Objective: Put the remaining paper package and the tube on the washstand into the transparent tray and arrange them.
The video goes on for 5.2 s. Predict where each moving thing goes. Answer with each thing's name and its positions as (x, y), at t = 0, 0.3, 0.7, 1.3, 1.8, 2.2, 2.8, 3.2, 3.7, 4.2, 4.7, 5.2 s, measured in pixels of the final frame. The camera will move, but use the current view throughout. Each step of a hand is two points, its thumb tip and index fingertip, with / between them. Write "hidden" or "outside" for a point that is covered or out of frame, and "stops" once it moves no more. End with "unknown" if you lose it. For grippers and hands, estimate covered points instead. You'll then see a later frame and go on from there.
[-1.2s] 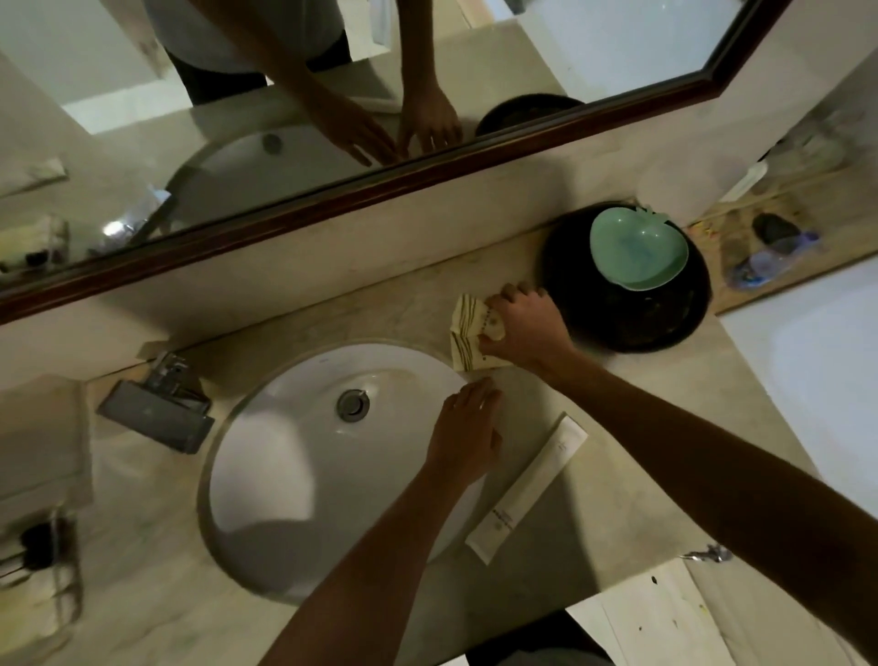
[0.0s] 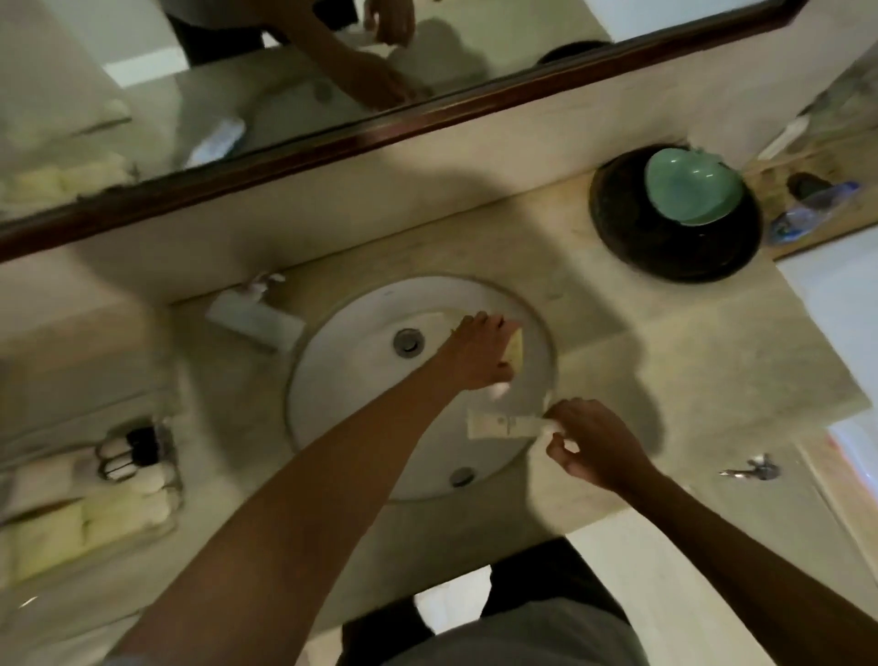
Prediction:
yellow paper package: (508, 349) (256, 482) (67, 542) (59, 542) (7, 560) stops
long white tube packet: (519, 426) (323, 511) (160, 554) (185, 561) (114, 523) (17, 532) (29, 528) (39, 522) (40, 518) (63, 510) (31, 520) (31, 520)
long white tube packet: hidden outside outside outside outside (99, 655) (13, 554) (40, 560) (45, 554) (71, 548) (50, 557) (50, 557)
left hand: (505, 369)/(510, 325) (277, 502)/(269, 435) (100, 553)/(88, 486) (90, 547)/(77, 497) (62, 582)/(63, 557) outside/(81, 637) (15, 566)/(12, 531) (44, 563)/(21, 514) (47, 539)/(1, 492) (56, 515)/(26, 479) (47, 594)/outside (49, 599)/outside
right hand: (555, 440)/(549, 422) (357, 514)/(363, 505) (193, 551)/(207, 538) (216, 562)/(230, 552) (150, 529)/(162, 514) (51, 527)/(44, 484) (76, 550)/(79, 507) (62, 542)/(91, 475) (61, 540)/(99, 464) (70, 519)/(111, 446) (85, 585)/(123, 463) (98, 576)/(108, 460)

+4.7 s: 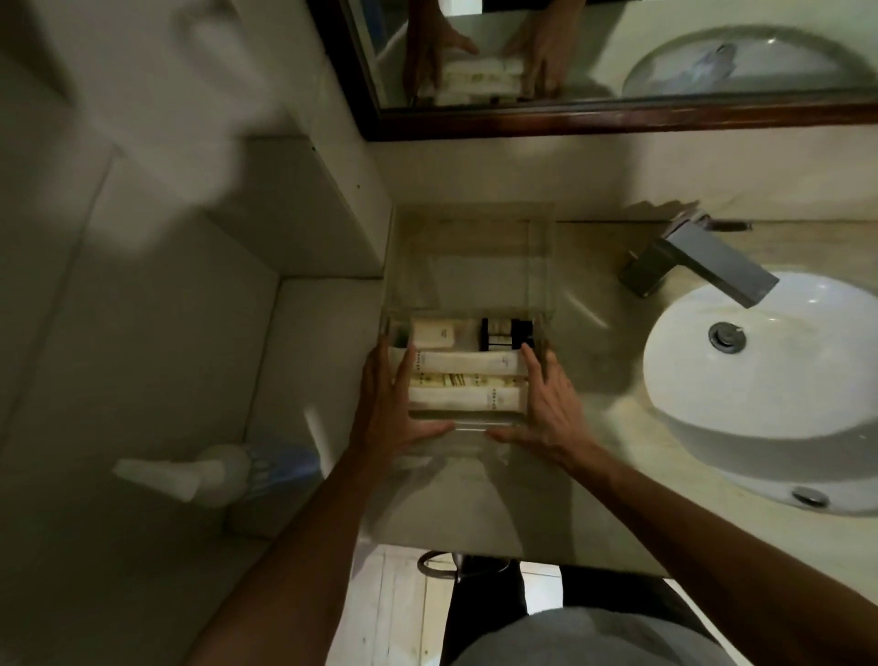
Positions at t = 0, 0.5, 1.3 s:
transparent toiletry tray: (466, 371) (462, 368) (470, 325)
left hand: (456, 425)/(410, 340) (443, 430)/(401, 348) (450, 380)/(406, 319)
right hand: (484, 432)/(528, 344) (491, 429)/(530, 337) (499, 386)/(525, 317)

